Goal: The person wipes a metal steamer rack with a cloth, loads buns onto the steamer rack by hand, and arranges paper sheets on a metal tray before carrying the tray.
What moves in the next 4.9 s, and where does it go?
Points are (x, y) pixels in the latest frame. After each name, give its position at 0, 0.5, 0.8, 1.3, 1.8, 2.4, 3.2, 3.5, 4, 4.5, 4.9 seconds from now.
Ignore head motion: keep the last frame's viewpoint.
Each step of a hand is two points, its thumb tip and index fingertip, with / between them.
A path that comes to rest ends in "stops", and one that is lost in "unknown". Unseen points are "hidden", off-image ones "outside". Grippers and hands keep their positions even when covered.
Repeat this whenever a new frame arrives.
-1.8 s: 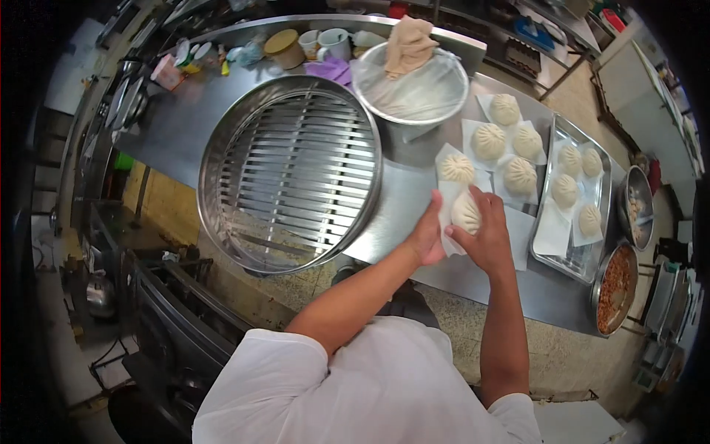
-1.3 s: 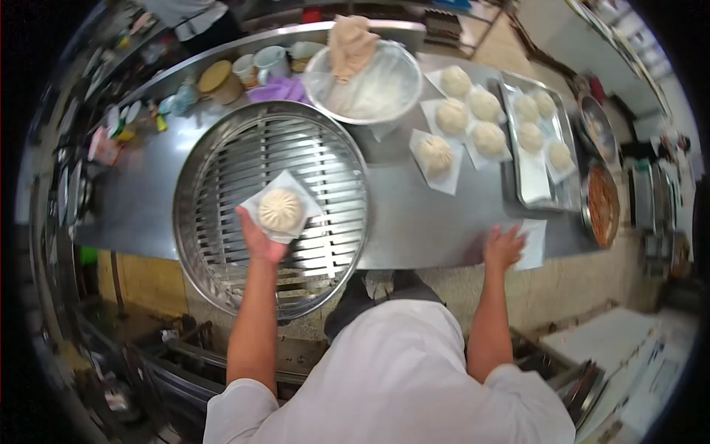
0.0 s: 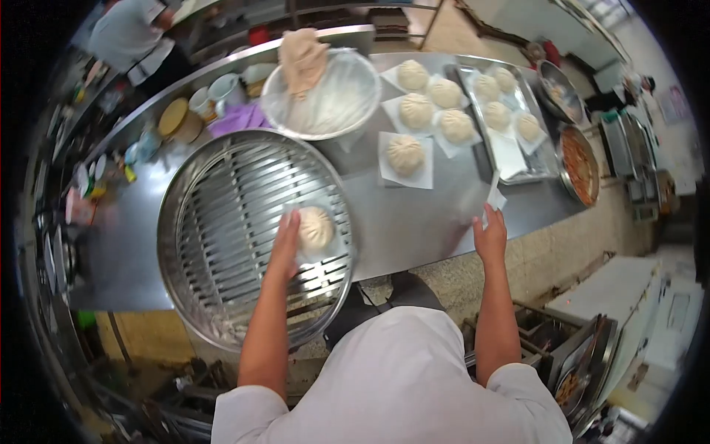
pleated bun on paper square: (314, 228) (307, 233) (307, 233) (307, 233) (307, 233) (307, 233) (307, 233) (307, 233) (307, 233) (300, 236) (311, 236)
pleated bun on paper square: (528, 127) (528, 127) (528, 127) (528, 127) (524, 126) (537, 127) (449, 184) (302, 203) (267, 182) stops
white paper sheet: (494, 200) (545, 154) (552, 131) (517, 153) (514, 152) (508, 155) stops
left hand: (290, 213)/(293, 211) (343, 192)/(323, 176) (520, 160)/(514, 150) (531, 161)/(520, 154) (531, 170)/(520, 163) (533, 150)/(518, 150) (413, 205)/(434, 167) (259, 244)/(292, 189) (217, 215)/(229, 205) (277, 233)/(285, 224) (316, 211)/(315, 196)
right hand: (479, 217)/(489, 204) (556, 156)/(557, 146) (555, 146)/(554, 141) (517, 149)/(516, 144) (525, 141)/(523, 113) (543, 121)/(533, 113) (452, 212)/(444, 154) (304, 226)/(281, 183) (271, 194)/(255, 164) (298, 249)/(300, 212) (371, 178)/(373, 147)

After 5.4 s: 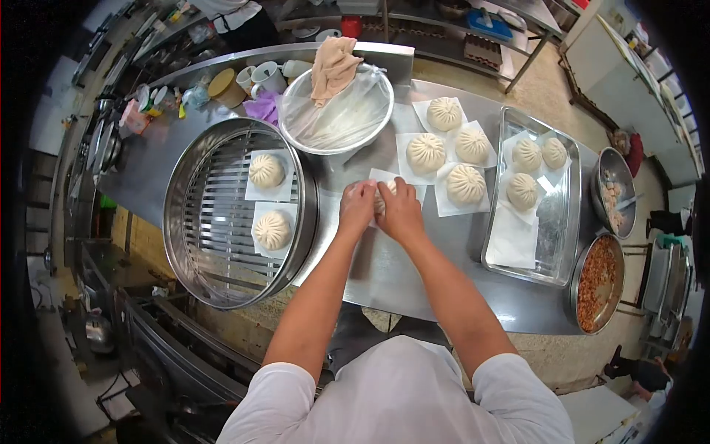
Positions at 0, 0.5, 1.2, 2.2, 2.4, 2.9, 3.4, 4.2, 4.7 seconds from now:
pleated bun on paper square: (383, 200) (403, 224) (406, 238) (395, 241) (395, 235) (400, 241) (230, 268) (237, 272) (237, 272)
left hand: (374, 181)/(369, 180) (387, 215)/(394, 207) (389, 227)/(398, 219) (368, 223)/(359, 217) (373, 237)/(364, 227) (375, 229)/(384, 226) (197, 256)/(222, 244) (208, 257)/(205, 242) (415, 208)/(410, 201)
right hand: (379, 219)/(382, 184) (407, 231)/(415, 206) (430, 225)/(420, 214) (387, 254)/(390, 218) (387, 254)/(390, 215) (389, 258)/(397, 222) (226, 283)/(218, 250) (253, 256)/(255, 229) (447, 193)/(463, 163)

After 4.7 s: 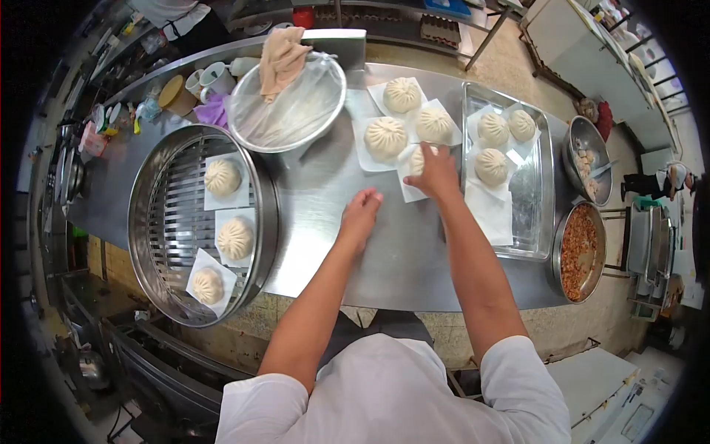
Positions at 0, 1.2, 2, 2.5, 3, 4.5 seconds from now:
pleated bun on paper square: (423, 163) (383, 239) (351, 243) (163, 274) (172, 275) (174, 273)
pleated bun on paper square: (385, 138) (385, 138) (385, 138) (385, 138) (385, 138) (366, 221)
left hand: (379, 197)/(373, 190) (367, 230)/(370, 220) (310, 251)/(323, 234) (145, 292)/(148, 273) (142, 279)/(153, 269) (339, 222)/(345, 206)
right hand: (411, 177)/(425, 144) (409, 219)/(398, 208) (329, 260)/(349, 220) (164, 290)/(152, 263) (162, 269)/(170, 251) (384, 210)/(372, 199)

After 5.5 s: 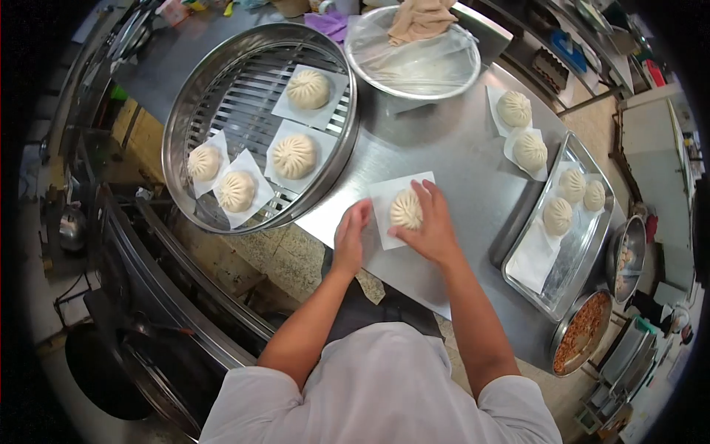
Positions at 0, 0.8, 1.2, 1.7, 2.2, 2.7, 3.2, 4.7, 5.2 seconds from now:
pleated bun on paper square: (407, 211) (309, 269) (196, 122) (202, 111) (209, 109) stops
pleated bun on paper square: (529, 151) (529, 151) (529, 151) (529, 151) (529, 151) (526, 144) (464, 206) (350, 286) (228, 169)
left hand: (354, 211)/(371, 206) (248, 248)/(301, 238) (167, 123)/(193, 107) (171, 108)/(186, 107) (165, 104)/(179, 96) (346, 246)/(367, 237) (444, 202)/(445, 188) (317, 273)/(348, 265) (183, 169)/(243, 149)
right hand: (402, 217)/(418, 182) (298, 293)/(284, 247) (195, 139)/(191, 108) (198, 114)/(205, 93) (231, 80)/(238, 67) (517, 143)/(536, 134) (496, 196)/(489, 182) (357, 303)/(341, 275) (231, 202)/(217, 147)

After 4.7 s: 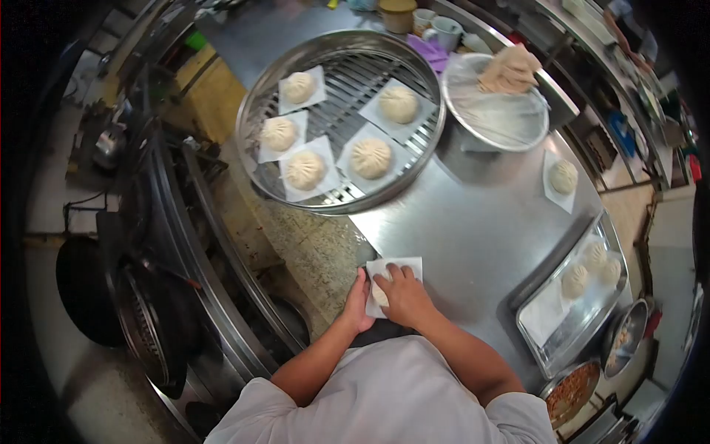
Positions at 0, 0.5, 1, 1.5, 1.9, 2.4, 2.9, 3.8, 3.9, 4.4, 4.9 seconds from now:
pleated bun on paper square: (384, 289) (325, 146) (336, 67) (342, 65) stops
pleated bun on paper square: (562, 176) (562, 176) (562, 176) (562, 176) (562, 174) (526, 204) (467, 252) (463, 247) (457, 245) (454, 241) (448, 242)
left hand: (358, 268)/(386, 271) (276, 128)/(337, 134) (290, 47)/(307, 53) (313, 43)/(328, 45) (383, 130)/(413, 138) (465, 263)/(470, 256) (473, 242)/(473, 227) (459, 233)/(468, 221) (443, 224)/(459, 218) (428, 218)/(451, 214) (391, 247)/(400, 249)
right hand: (386, 306)/(380, 276) (314, 175)/(318, 122) (334, 73)/(334, 53) (336, 70)/(344, 50) (547, 162)/(564, 159) (543, 187)/(544, 188) (498, 251)/(488, 234) (492, 258)/(486, 238) (490, 255)/(483, 235) (480, 249)/(475, 231) (433, 252)/(455, 218)

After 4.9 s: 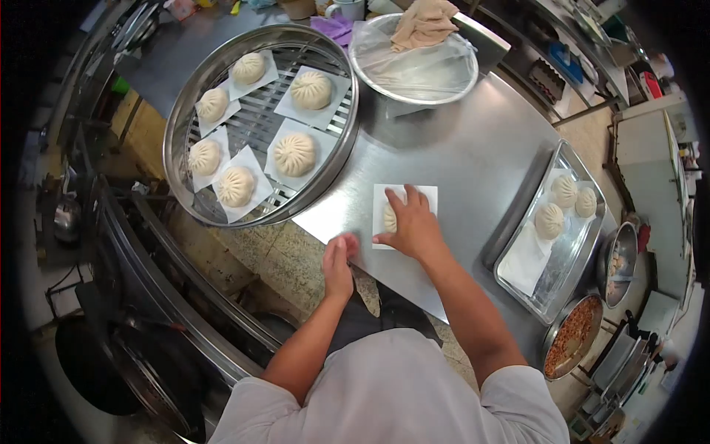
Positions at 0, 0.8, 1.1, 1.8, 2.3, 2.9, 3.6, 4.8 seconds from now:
pleated bun on paper square: (311, 90) (311, 90) (311, 90) (311, 90) (311, 90) (311, 90) (311, 90) (318, 105)
pleated bun on paper square: (397, 216) (279, 228) (234, 124) (248, 118) stops
left hand: (339, 239)/(350, 237) (213, 224)/(285, 200) (196, 122)/(234, 108) (214, 99)/(239, 103) (231, 151)/(238, 139) (239, 132)/(255, 132) (214, 158)/(229, 166) unknown
right hand: (382, 232)/(396, 191) (270, 256)/(256, 200) (229, 142)/(227, 107) (243, 125)/(262, 101) (272, 174)/(283, 129) (274, 157)/(298, 132) (222, 199)/(241, 165) (319, 75)/(328, 85)

